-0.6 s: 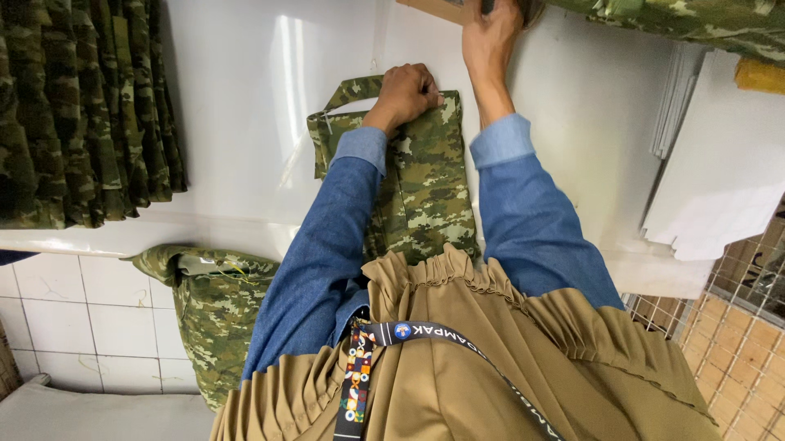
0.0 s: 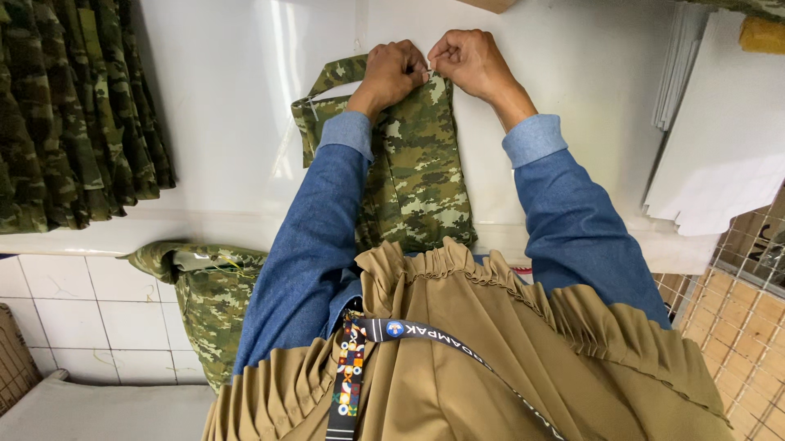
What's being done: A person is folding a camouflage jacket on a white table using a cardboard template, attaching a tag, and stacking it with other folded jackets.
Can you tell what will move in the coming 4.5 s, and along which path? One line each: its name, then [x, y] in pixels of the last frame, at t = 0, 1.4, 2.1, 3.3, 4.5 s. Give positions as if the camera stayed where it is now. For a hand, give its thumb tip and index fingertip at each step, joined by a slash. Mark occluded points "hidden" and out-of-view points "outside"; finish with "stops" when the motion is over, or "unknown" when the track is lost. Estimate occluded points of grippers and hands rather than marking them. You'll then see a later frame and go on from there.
folded camouflage jacket: [408, 159] [406, 157] [382, 170] [356, 149] [337, 10]
small white plastic clip: [430, 69] [428, 86] hidden hidden hidden
left hand: [436, 78]/[431, 68] [430, 73]/[425, 81] [351, 218]/[358, 205] [358, 162]/[371, 146] [222, 81]/[166, 24]
right hand: [436, 65]/[426, 66] [430, 81]/[420, 70] [413, 193]/[410, 159] [398, 143]/[397, 149] [453, 65]/outside

